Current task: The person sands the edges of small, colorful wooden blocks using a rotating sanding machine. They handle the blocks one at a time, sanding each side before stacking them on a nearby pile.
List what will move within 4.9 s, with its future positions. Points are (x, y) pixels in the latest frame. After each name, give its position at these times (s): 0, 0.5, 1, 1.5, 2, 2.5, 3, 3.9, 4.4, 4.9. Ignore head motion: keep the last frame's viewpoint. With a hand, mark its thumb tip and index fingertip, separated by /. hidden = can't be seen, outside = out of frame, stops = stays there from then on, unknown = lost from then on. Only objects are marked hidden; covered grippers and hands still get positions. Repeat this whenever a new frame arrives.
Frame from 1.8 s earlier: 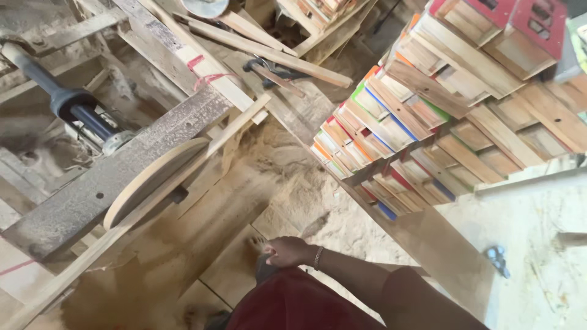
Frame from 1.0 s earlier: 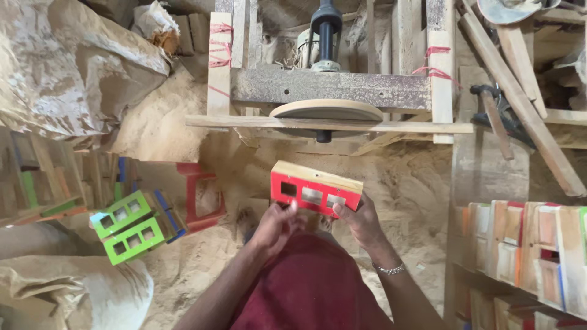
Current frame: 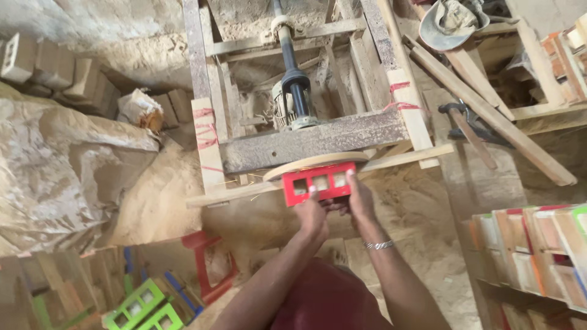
red-faced wooden block with three holes: (319, 182) (355, 221) (298, 206) (348, 194) (306, 228) (278, 183) (303, 172) (309, 217) (311, 203) (333, 245)
left hand: (313, 187)/(317, 186) (334, 233)/(334, 229) (286, 197)/(295, 203) (338, 185)/(338, 190) (287, 225)/(292, 216) (270, 192)/(264, 182) (301, 180)/(295, 172) (296, 210)/(306, 213) (300, 195)/(306, 197) (313, 230)/(318, 224)
right hand: (353, 170)/(338, 184) (369, 213)/(373, 207) (308, 194)/(298, 203) (356, 179)/(345, 187) (338, 211)/(328, 210) (313, 175)/(307, 197) (341, 160)/(329, 177) (314, 206)/(305, 213) (316, 190)/(318, 201) (334, 228)/(335, 228)

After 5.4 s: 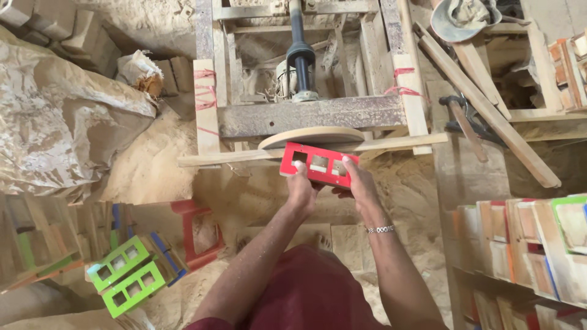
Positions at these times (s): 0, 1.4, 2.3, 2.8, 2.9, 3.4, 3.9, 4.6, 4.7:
red-faced wooden block with three holes: (319, 165) (294, 181) (322, 178) (305, 209) (305, 199) (298, 184) (353, 229) outside outside
left hand: (298, 163)/(308, 158) (269, 180)/(279, 181) (298, 164)/(311, 163) (305, 181)/(307, 177) (298, 183)/(299, 181) (273, 187)/(286, 188) (319, 244)/(312, 220) outside outside
right hand: (346, 161)/(335, 170) (321, 160)/(318, 161) (347, 171)/(338, 175) (327, 182)/(316, 180) (323, 167)/(311, 167) (315, 154)/(308, 168) (392, 222)/(375, 205) outside outside

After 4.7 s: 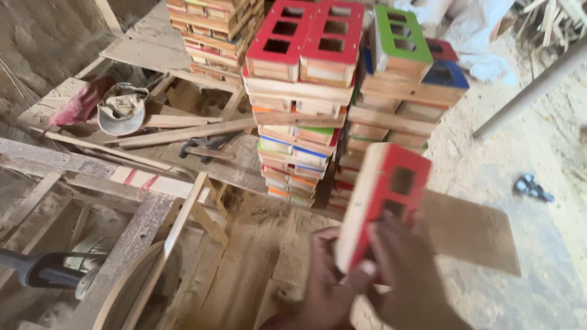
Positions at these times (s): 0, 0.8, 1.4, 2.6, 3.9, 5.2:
red-faced wooden block with three holes: (383, 204) (451, 37) hidden hidden hidden hidden
green-faced wooden block with three holes: hidden hidden outside outside (80, 320) (134, 313)
left hand: (367, 266)/(347, 228) (292, 276)/(289, 272) outside outside (143, 286)/(147, 282) (155, 288)/(170, 290)
right hand: (358, 270)/(370, 227) (409, 106)/(418, 41) (244, 328)/(244, 312) outside (136, 254)/(146, 263) (158, 272)/(167, 283)

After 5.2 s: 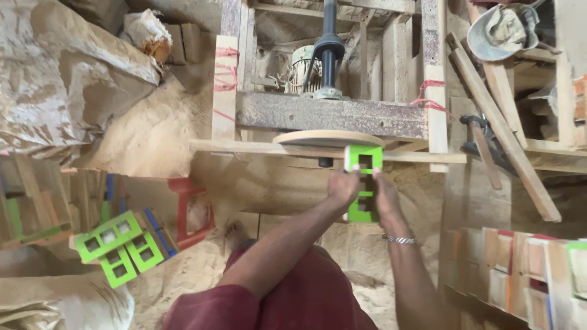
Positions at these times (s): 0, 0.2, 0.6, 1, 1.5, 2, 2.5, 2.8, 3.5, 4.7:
green-faced wooden block with three holes: (363, 183) (367, 193) (304, 174) (302, 163) (368, 160) (321, 193) (328, 175) (363, 170) (331, 166) (305, 181)
left hand: (356, 168)/(353, 178) (363, 181)/(365, 181) (290, 179)/(288, 169) (295, 169)/(287, 157) (361, 173)/(351, 165) (316, 184)/(316, 180) (319, 163)/(320, 171) (358, 157)/(355, 165) (307, 157)/(318, 155) (287, 191)/(299, 194)
right hand: (378, 170)/(363, 177) (376, 182)/(363, 187) (345, 177)/(327, 185) (341, 159)/(330, 176) (404, 163)/(387, 171) (336, 177)/(333, 178) (340, 165)/(326, 173) (375, 159)/(363, 167) (360, 164)/(347, 166) (329, 157)/(320, 165)

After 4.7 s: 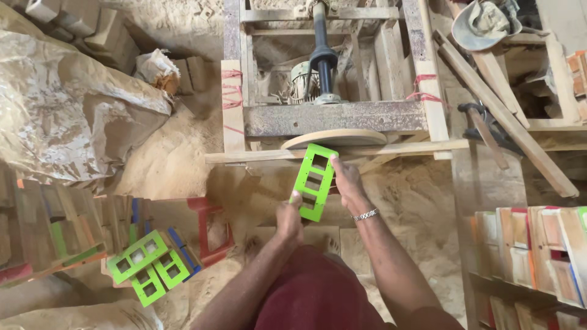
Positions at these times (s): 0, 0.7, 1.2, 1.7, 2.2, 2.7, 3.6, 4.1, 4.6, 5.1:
green-faced wooden block with three holes: (314, 182) (335, 191) (344, 173) (319, 212) (326, 191) (334, 189) outside hidden hidden hidden
left hand: (297, 192)/(308, 195) (311, 189)/(311, 180) (327, 162)/(336, 162) (322, 198)/(319, 187) (306, 205)/(321, 206) (299, 188)/(306, 193) outside (470, 324)/(466, 314) (383, 263)/(383, 271) (196, 233)/(179, 232)
right hand: (334, 157)/(327, 167) (360, 185)/(351, 183) (370, 170)/(360, 175) (339, 196)/(335, 198) (342, 168)/(338, 179) (364, 183)/(348, 184) outside unknown

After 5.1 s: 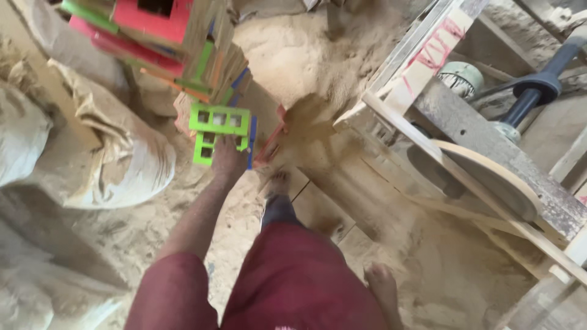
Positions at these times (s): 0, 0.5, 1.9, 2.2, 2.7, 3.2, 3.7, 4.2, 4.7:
green-faced wooden block with three holes: (220, 119) (237, 135) (479, 218) (518, 231) (500, 291) (453, 216) (506, 241) (468, 226) (479, 215)
left hand: (247, 150)/(233, 138) (265, 154)/(255, 147) (410, 197)/(408, 187) (461, 219)/(450, 207) (431, 261)/(425, 229) (410, 185)/(402, 195) (469, 223)/(457, 226) (403, 196)/(403, 182) (414, 191)/(409, 174)
right hand: (368, 265)/(372, 267) (376, 278)/(383, 274) (464, 215)/(437, 210) (515, 237)/(481, 230) (470, 263)/(466, 257) (438, 195)/(414, 195) (492, 229)/(470, 228) (455, 226)/(430, 221) (465, 208)/(438, 211)

